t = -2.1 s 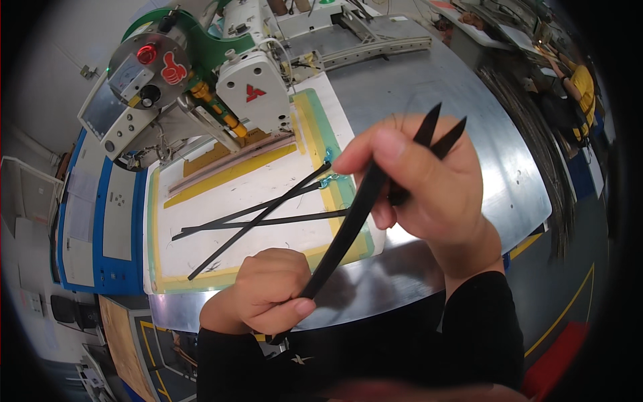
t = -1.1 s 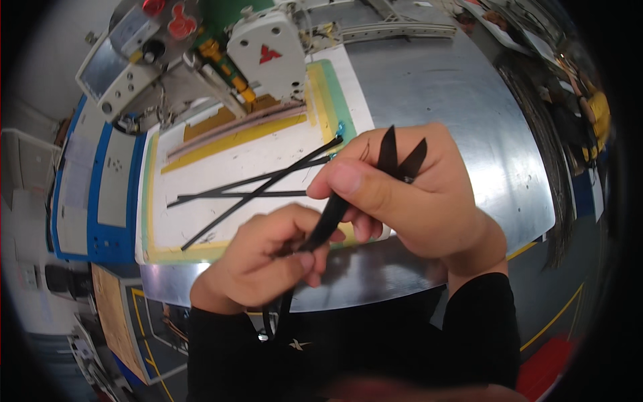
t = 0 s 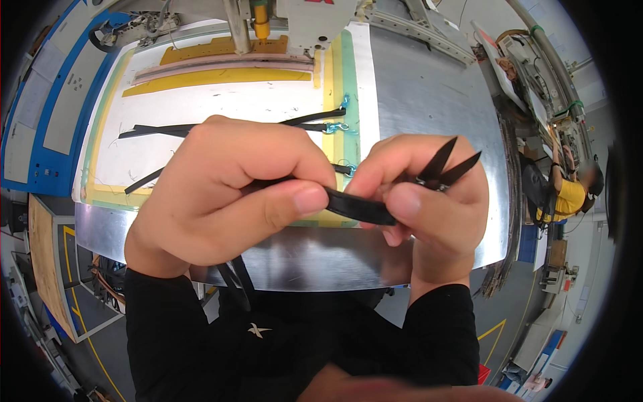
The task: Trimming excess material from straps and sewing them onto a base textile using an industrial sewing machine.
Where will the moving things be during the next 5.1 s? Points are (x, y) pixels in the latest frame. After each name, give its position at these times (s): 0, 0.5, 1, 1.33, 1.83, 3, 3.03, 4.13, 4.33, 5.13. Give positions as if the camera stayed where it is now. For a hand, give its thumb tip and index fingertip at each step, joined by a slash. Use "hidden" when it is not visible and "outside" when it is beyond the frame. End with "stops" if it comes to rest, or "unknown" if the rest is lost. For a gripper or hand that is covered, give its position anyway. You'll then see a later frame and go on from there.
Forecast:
black thread snips: (430, 181) (426, 179) (423, 191) (424, 169) (422, 162) (415, 161) (416, 162) (444, 163) (445, 167) (424, 164)
black strap with blue clasp: (229, 273) (237, 255) (245, 255) (291, 245) (283, 259) (293, 259) (297, 257) (281, 244) (276, 253) (275, 253)
left hand: (328, 202)/(307, 198) (320, 180)/(309, 180) (318, 190)/(319, 187) (316, 174)/(315, 170) (322, 180)/(322, 180) (323, 179)/(323, 181) (323, 178)/(324, 181) (310, 166)/(320, 177) (304, 183)/(315, 192) (331, 161)/(313, 200)
right hand: (393, 194)/(359, 188) (377, 185)/(348, 179) (380, 207)/(345, 184) (369, 174)/(359, 151) (373, 169)/(350, 164) (370, 183)/(355, 171) (372, 182)/(357, 170) (404, 175)/(360, 160) (406, 185)/(358, 173) (375, 175)/(352, 189)

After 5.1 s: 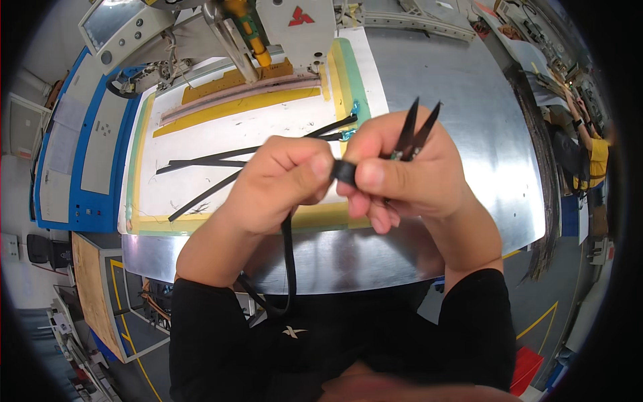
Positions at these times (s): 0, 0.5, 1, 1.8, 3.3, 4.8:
black thread snips: (405, 151) (411, 122) (360, 156) (424, 146) (403, 150) (400, 160)
black strap with blue clasp: (288, 246) (282, 235) (358, 210) (442, 209) (418, 210) (413, 220)
left hand: (324, 165)/(323, 201) (283, 138)/(311, 154) (294, 135)/(279, 125) (260, 130)/(274, 136) (283, 149)/(300, 139) (282, 144)/(304, 165)
right hand: (357, 169)/(346, 185) (382, 100)/(379, 127) (314, 170)/(312, 147) (386, 165)/(380, 172) (354, 181)/(360, 168) (352, 187)/(361, 172)

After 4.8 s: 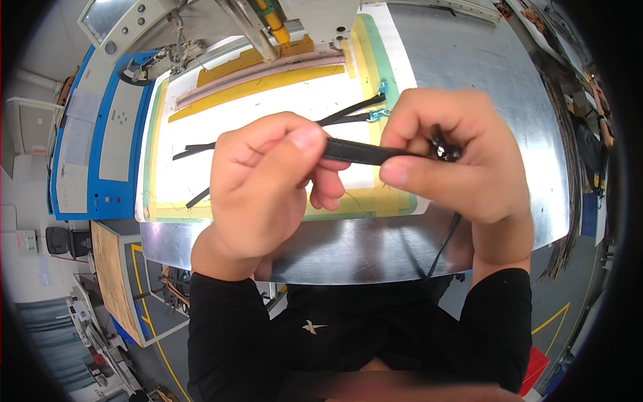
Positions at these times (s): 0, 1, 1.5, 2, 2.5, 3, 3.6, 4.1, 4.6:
black thread snips: (443, 150) (436, 121) (450, 132) hidden hidden hidden hidden hidden hidden
black strap with blue clasp: (455, 221) (463, 190) (484, 208) (332, 117) (537, 121) hidden (546, 292) hidden hidden
left hand: (308, 127)/(333, 152) (337, 205)/(362, 202) (300, 179)/(308, 185) (110, 118)/(119, 124) (201, 105)/(241, 111) (240, 381)/(270, 385) (245, 399)/(278, 395) (247, 397)/(273, 389) (280, 152)/(275, 136)
right hand: (389, 179)/(398, 162) (391, 161)/(388, 148) (403, 165)/(404, 153) (388, 151)/(392, 151) (546, 171)/(465, 158) unknown

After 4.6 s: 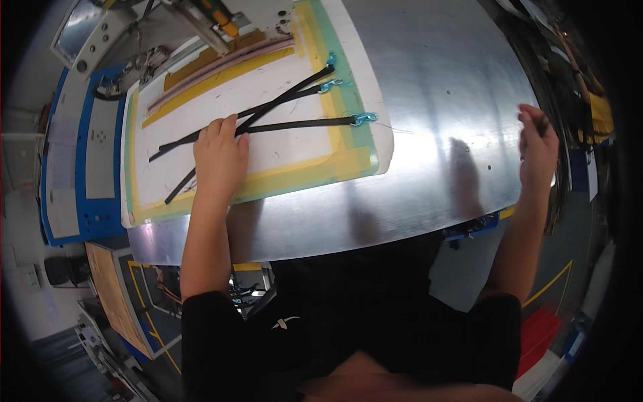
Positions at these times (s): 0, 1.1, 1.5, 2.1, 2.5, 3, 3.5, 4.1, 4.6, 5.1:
black thread snips: hidden (463, 93) (353, 153) (364, 112) (396, 109) (415, 106) (472, 55) (530, 55) (535, 57) (536, 60)
black strap with blue clasp: (269, 128) (451, 139) (322, 155) (305, 93) (328, 92) (341, 89) (333, 48) (332, 24) (308, 33) (271, 45)
left hand: (245, 136)/(238, 122) (323, 236)/(343, 218) (242, 149)/(265, 125) (178, 109)/(211, 77) (193, 121)/(228, 85) (186, 113)/(216, 86) (112, 119)/(133, 81) (72, 130)/(80, 101) (58, 154)/(58, 134) (50, 182)/(46, 172)
right hand: (524, 114)/(521, 107) (471, 35)/(451, 25) (340, 161)/(329, 148) (304, 110)/(297, 76) (333, 104)/(324, 69) (345, 104)/(338, 66) (402, 67)/(402, 26) (470, 66)/(489, 40) (487, 70)/(503, 45) (488, 73)/(506, 45)

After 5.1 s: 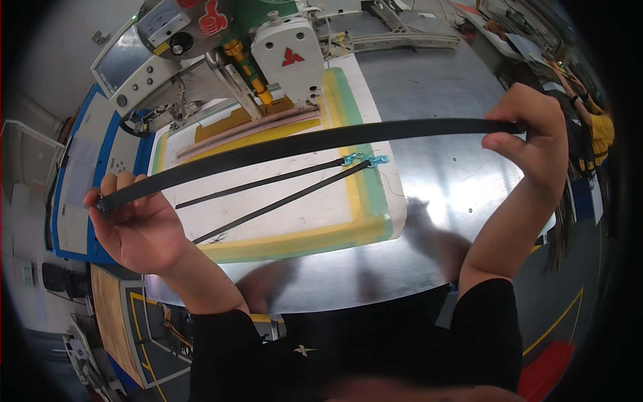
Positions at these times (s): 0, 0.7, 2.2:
black thread snips: (522, 131) (442, 173) (521, 156)
black strap with blue clasp: (316, 140) (320, 176) (342, 157)
left hand: (92, 213)/(89, 202) (212, 187)/(253, 167) (154, 183)/(184, 175)
right hand: (482, 151)/(498, 121) (395, 192)/(407, 155) (466, 176)/(476, 133)

